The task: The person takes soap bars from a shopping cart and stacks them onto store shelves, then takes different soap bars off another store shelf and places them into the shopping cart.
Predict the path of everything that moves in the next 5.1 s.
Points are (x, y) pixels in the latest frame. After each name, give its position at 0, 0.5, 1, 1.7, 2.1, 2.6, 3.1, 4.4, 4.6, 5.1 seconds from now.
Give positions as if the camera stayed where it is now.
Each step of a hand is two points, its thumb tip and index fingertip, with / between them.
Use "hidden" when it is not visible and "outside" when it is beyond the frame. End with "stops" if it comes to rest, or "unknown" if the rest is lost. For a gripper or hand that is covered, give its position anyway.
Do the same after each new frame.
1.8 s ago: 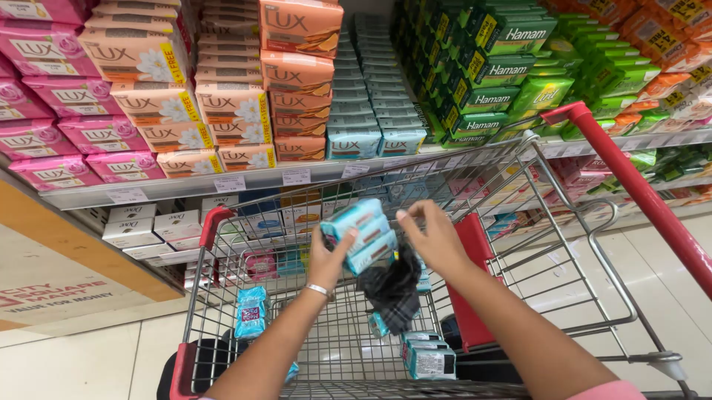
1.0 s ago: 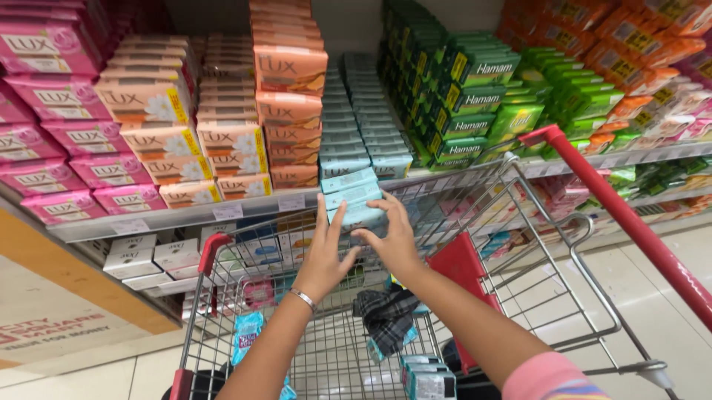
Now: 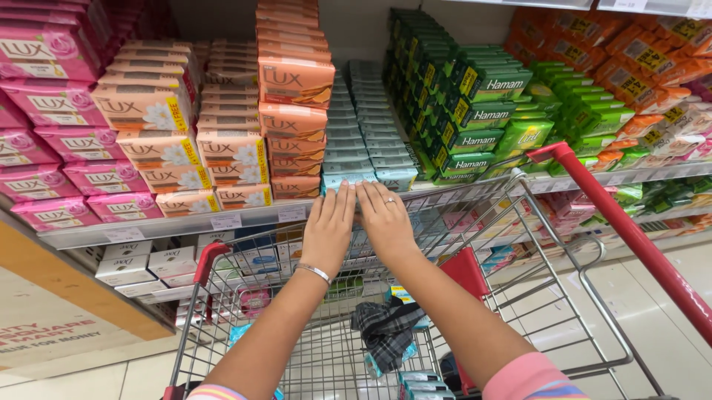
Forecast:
light blue Lux soap multipack: (349, 187) (359, 166) (350, 141) (359, 137) stops
light blue Lux soap multipack: outside outside outside outside outside (320, 356) (373, 312) (362, 265) (373, 266) (372, 293)
light blue Lux soap multipack: (238, 336) (238, 336) (238, 336) (238, 336) (230, 350) (251, 342) stops
dark plaid cloth: (386, 330) (386, 330) (386, 330) (386, 330) (386, 330) (386, 330) (395, 347) (385, 307) (407, 304) (408, 340)
left hand: (346, 217)/(349, 185) (349, 212)/(362, 182) (357, 184)/(356, 156) (288, 328)/(283, 312) (274, 384)/(264, 337) (306, 325)/(285, 321) (365, 286)/(367, 293) (337, 260)/(370, 254) (345, 256)/(383, 264) (356, 265)/(383, 268)
right hand: (357, 215)/(360, 185) (382, 204)/(374, 177) (379, 155)/(362, 126) (317, 326)/(308, 311) outside/(265, 384) (315, 341)/(315, 328) (400, 291)/(375, 277) (382, 256)/(375, 228) (395, 258)/(382, 237) (388, 265)/(374, 246)

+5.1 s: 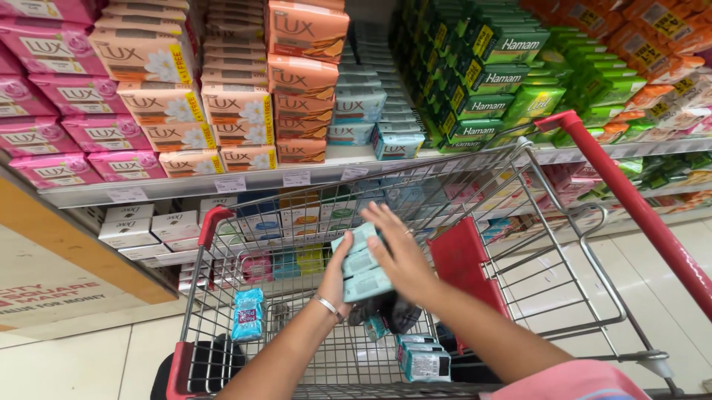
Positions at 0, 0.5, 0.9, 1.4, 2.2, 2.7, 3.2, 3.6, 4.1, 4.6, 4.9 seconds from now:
light blue Lux soap multipack: (363, 263) (370, 271) (369, 258) (373, 133) (347, 107) (352, 103) (321, 114) stops
light blue Lux soap multipack: (248, 313) (248, 313) (248, 313) (248, 313) (248, 313) (248, 313) (248, 313) (246, 336) (274, 312) (304, 287) (325, 267)
dark plaid cloth: (397, 308) (398, 305) (358, 292) stops
left hand: (347, 235)/(374, 238) (353, 247)/(379, 253) (344, 237)/(368, 253) (371, 168)/(337, 129) (352, 144)/(346, 110) (372, 155)/(350, 113) (364, 209)/(360, 174) (260, 298)/(244, 289) (267, 307)/(241, 299) (298, 289)/(286, 265) (308, 259)/(329, 275)
right hand: (379, 234)/(365, 216) (379, 228)/(370, 231) (386, 222)/(375, 232) (376, 178)/(392, 129) (354, 133)/(363, 93) (364, 51)/(358, 59) (371, 115)/(373, 101) (282, 321)/(286, 303) (239, 346)/(261, 299) (312, 289)/(319, 278) (350, 259)/(344, 262)

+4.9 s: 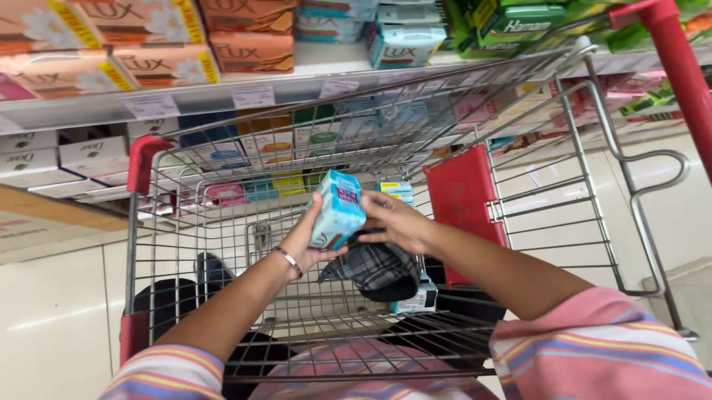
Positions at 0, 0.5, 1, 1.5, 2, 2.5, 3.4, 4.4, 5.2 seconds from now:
light blue Lux soap multipack: (337, 210) (338, 204) (349, 172) (373, 220) (348, 245) (352, 253) (379, 75) outside outside
dark plaid cloth: (376, 269) (381, 249) (329, 238) (380, 265) (371, 258) (381, 266) (327, 248) stops
left hand: (316, 197)/(339, 212) (321, 183)/(333, 187) (308, 178)/(348, 169) (343, 188)/(351, 164) (327, 182)/(360, 197) (324, 190)/(352, 195) (360, 114)/(324, 53) (354, 74)/(354, 8) (371, 80)/(379, 13)
right hand: (366, 200)/(357, 198) (384, 207)/(386, 200) (335, 242)/(315, 205) (407, 154)/(398, 139) (365, 186)/(363, 178) (369, 180)/(351, 195) (368, 131)/(397, 57) (361, 20)/outside outside

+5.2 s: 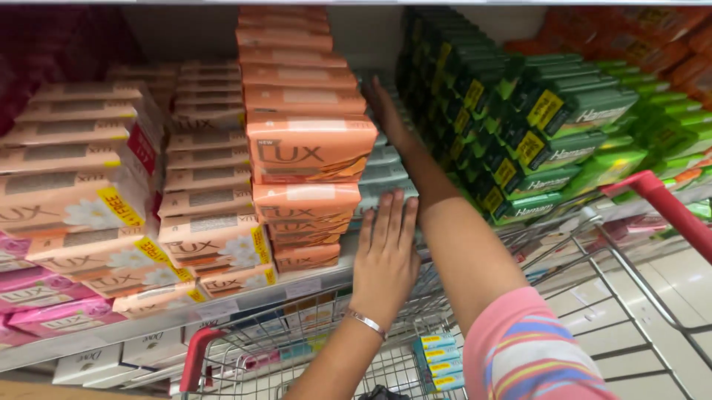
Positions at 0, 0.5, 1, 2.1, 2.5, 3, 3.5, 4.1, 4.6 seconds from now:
light blue Lux soap multipack: (384, 189) (385, 217) stops
blue soap multipack with yellow stripe: (441, 362) (441, 362) (425, 336) (339, 361) (343, 340) (357, 354) (369, 368) (341, 337) (364, 318)
dark plaid cloth: (384, 393) (384, 393) (384, 393) outside (376, 350) (412, 397) (410, 395) (391, 399) outside
left hand: (407, 246)/(410, 199) (419, 278)/(404, 234) (400, 347)/(395, 340) (324, 341)/(333, 343) (325, 333)/(337, 307) (373, 314)/(397, 306) (361, 326)/(390, 321) (327, 314)/(342, 305) (330, 306)/(353, 292)
right hand: (382, 84)/(366, 80) (421, 166)/(411, 156) (435, 360)/(447, 333) (372, 398)/(371, 366) (395, 321)/(387, 306) (401, 336)/(394, 293) (401, 330)/(388, 301) (401, 350)/(389, 313) (383, 340)/(384, 316)

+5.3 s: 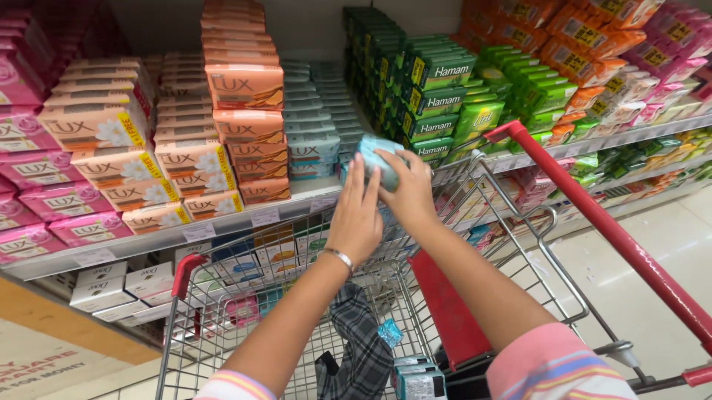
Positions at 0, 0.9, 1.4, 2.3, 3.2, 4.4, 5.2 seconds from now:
blue soap multipack with yellow stripe: (378, 161) (366, 152) stops
blue soap multipack with yellow stripe: (389, 332) (389, 332) (378, 350) (305, 304) (340, 277) (343, 311) (321, 275)
dark plaid cloth: (356, 350) (356, 350) (356, 350) (341, 390) (355, 336) (375, 318) (349, 351)
left hand: (371, 206)/(372, 164) (370, 237)/(369, 207) (377, 343)/(362, 351) (299, 302)/(311, 299) (337, 258)/(358, 264) (332, 269)/(357, 284) (318, 274)/(298, 259)
right hand: (376, 187)/(379, 151) (381, 198)/(374, 172) (409, 359)/(375, 328) outside/(357, 398) (377, 243)/(359, 244) (362, 283)/(354, 258) (357, 287)/(334, 305)

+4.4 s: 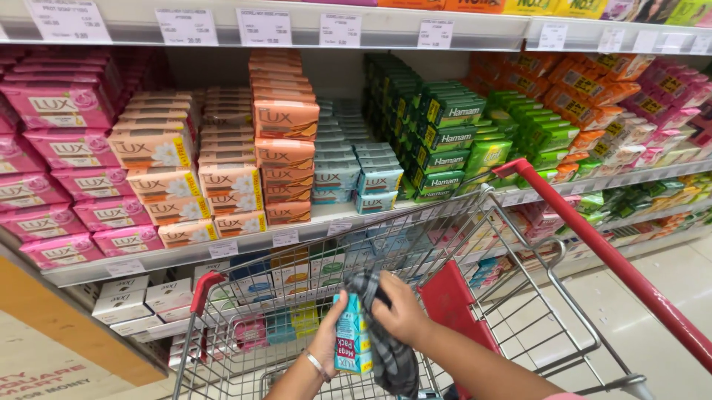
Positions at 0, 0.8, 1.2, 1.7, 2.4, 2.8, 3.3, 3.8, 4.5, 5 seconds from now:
blue soap multipack with yellow stripe: (353, 333) (331, 298) (338, 308) (349, 295) (393, 197) (404, 188) (390, 193) (392, 186) hidden hidden
light blue Lux soap multipack: outside outside outside outside outside outside outside outside outside (412, 397)
dark plaid cloth: (386, 336) (360, 371) (392, 333) stops
left hand: (342, 292)/(366, 307) (328, 297)/(309, 281) (293, 287)/(330, 279) (322, 283)/(355, 291) (394, 228)/(389, 192) (408, 168)/(398, 151) (386, 156)/(377, 142) (389, 162)/(380, 160) outside/(395, 381) outside/(394, 395)
right hand: (371, 307)/(364, 281) (365, 311)/(342, 329) (383, 346)/(378, 304) (361, 326)/(359, 281) (396, 216)/(414, 187) (393, 198)/(407, 174) (386, 198)/(404, 174) (392, 209)/(406, 171) outside outside

